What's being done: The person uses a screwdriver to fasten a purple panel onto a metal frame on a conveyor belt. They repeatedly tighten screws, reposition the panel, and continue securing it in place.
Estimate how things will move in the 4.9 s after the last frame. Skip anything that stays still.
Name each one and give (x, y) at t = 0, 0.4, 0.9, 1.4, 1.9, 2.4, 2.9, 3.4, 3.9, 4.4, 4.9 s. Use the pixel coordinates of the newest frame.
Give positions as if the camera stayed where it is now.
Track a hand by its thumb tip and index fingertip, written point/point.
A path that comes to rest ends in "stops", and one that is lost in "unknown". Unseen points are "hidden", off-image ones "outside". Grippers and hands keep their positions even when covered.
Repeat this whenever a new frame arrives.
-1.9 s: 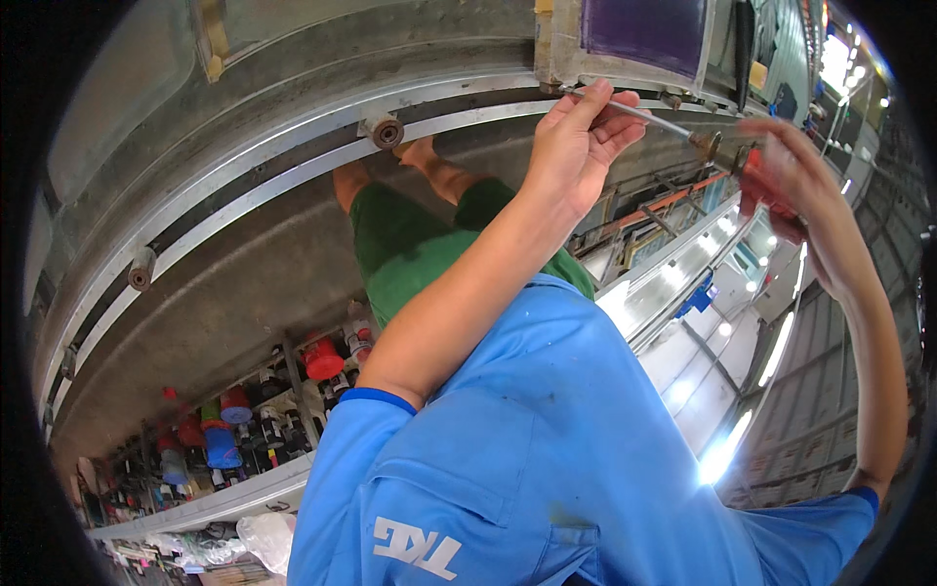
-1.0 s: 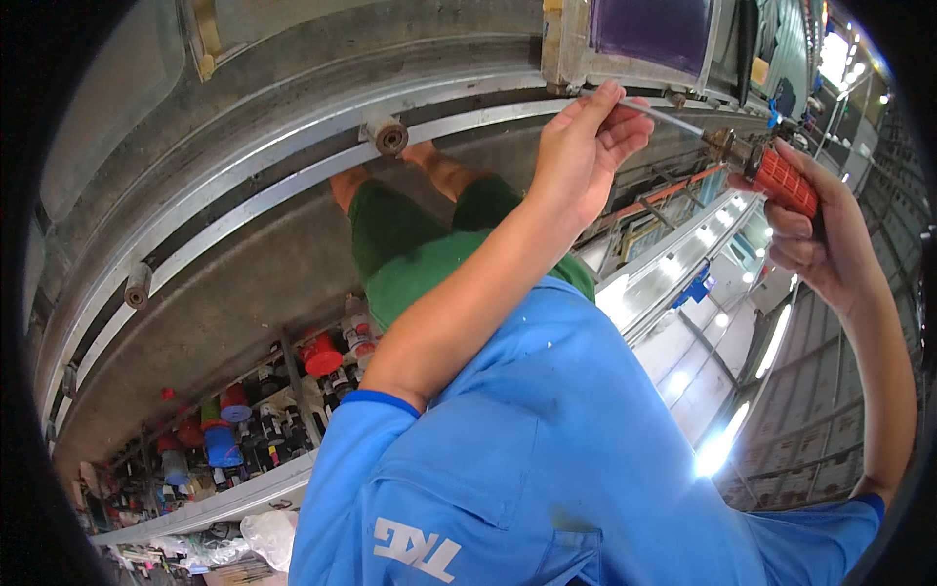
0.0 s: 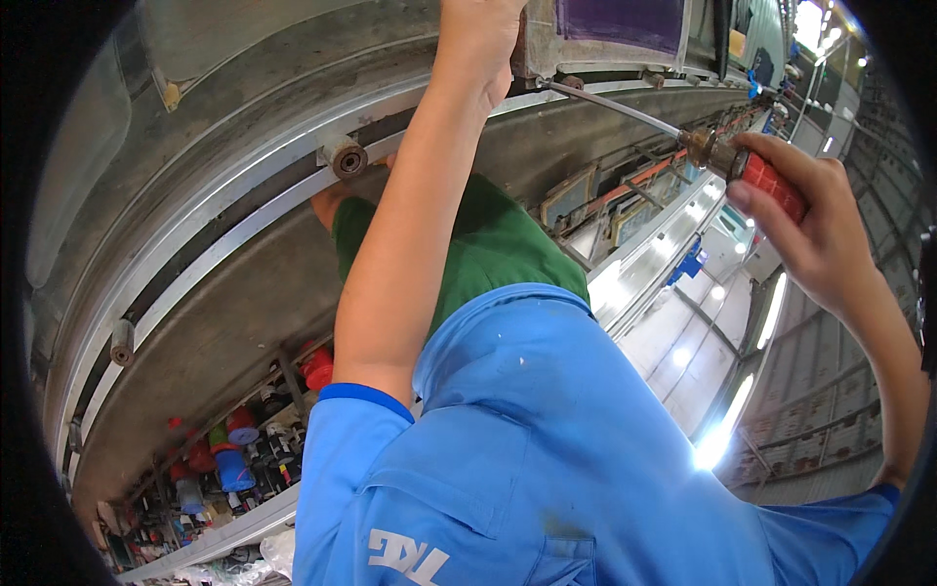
red-handled screwdriver: (694, 142) (700, 135) (694, 144) (690, 150) (679, 151) (663, 183) (873, 170) (895, 219) (902, 203) (836, 171) (825, 133)
purple screen-printing frame: (615, 21) (613, 9) (610, 11) (610, 10) (617, 2) outside hidden hidden hidden hidden hidden
left hand: outside outside outside outside outside (511, 11)/outside unknown
right hand: (743, 165)/(738, 137) (743, 190)/(734, 122) (762, 128)/(732, 186) (725, 206)/(711, 130) (705, 166)/(684, 164) (637, 199)/(630, 184) (839, 164)/(849, 156) unknown

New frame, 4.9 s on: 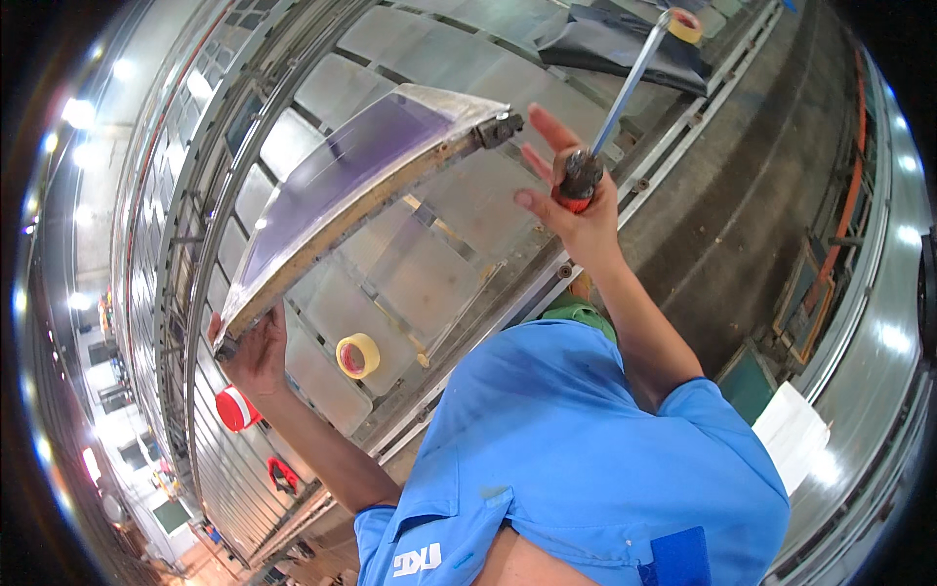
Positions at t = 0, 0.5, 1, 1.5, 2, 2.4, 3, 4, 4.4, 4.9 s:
red-handled screwdriver: (593, 155) (501, 69) (485, 63) (610, 195) (617, 187) (604, 145) (564, 93) (565, 106) stops
purple screen-printing frame: (344, 179) (325, 188) (319, 189) (416, 212) (435, 209) (438, 210) (439, 211) (436, 210) (438, 199) (234, 152)
left hand: (215, 314)/(240, 287) (231, 334)/(251, 302) (246, 332)/(267, 298) (404, 346)/(410, 338) (414, 330)/(431, 332) (416, 332)/(428, 328) (427, 330)/(432, 335) (424, 292)/(414, 315) (414, 295)/(434, 303) (249, 322)/(272, 301)
right hand: (520, 195)/(556, 179) (471, 125)/(507, 92) (472, 123)/(511, 87) (591, 220)/(605, 214) (598, 208)/(605, 199) (604, 154)/(606, 165) (567, 109)/(571, 86) (541, 182)/(556, 169) (551, 164)/(566, 176) (528, 126)/(516, 120)

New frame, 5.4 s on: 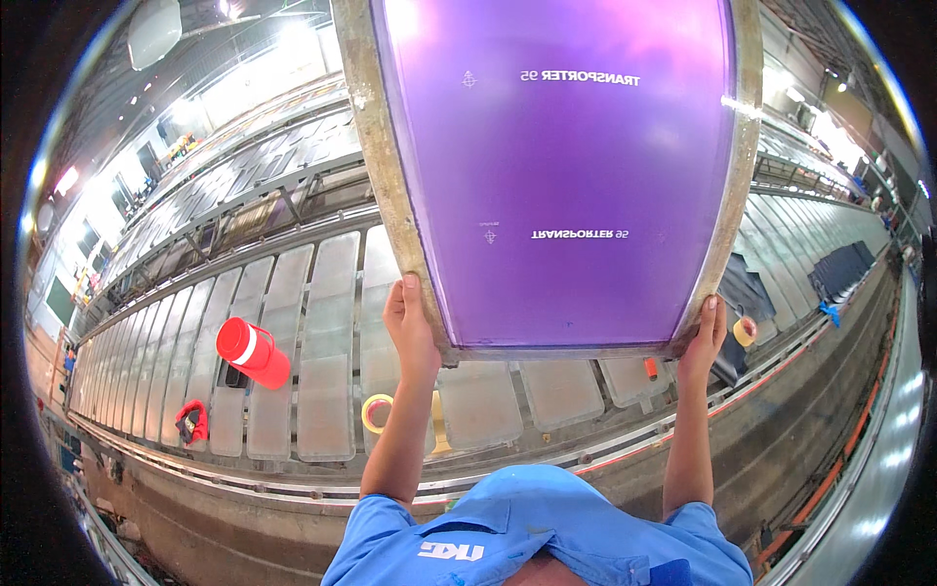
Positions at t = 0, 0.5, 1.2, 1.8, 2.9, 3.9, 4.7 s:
purple screen-printing frame: (571, 158) (581, 119) (642, 72) (656, 75) (507, 267) (522, 387) (519, 394)
left hand: (405, 277)/(426, 278) (413, 251)/(438, 237) (471, 187)/(507, 160) (482, 195)/(519, 173) (432, 377)/(441, 378) (408, 447)/(405, 454) (409, 452)/(404, 461)
right hand: (716, 299)/(699, 293) (770, 268)/(754, 247) (631, 312)/(630, 269) (625, 315)/(622, 284) (645, 352)/(629, 364) (621, 389)/(619, 411) (613, 399)/(614, 411)

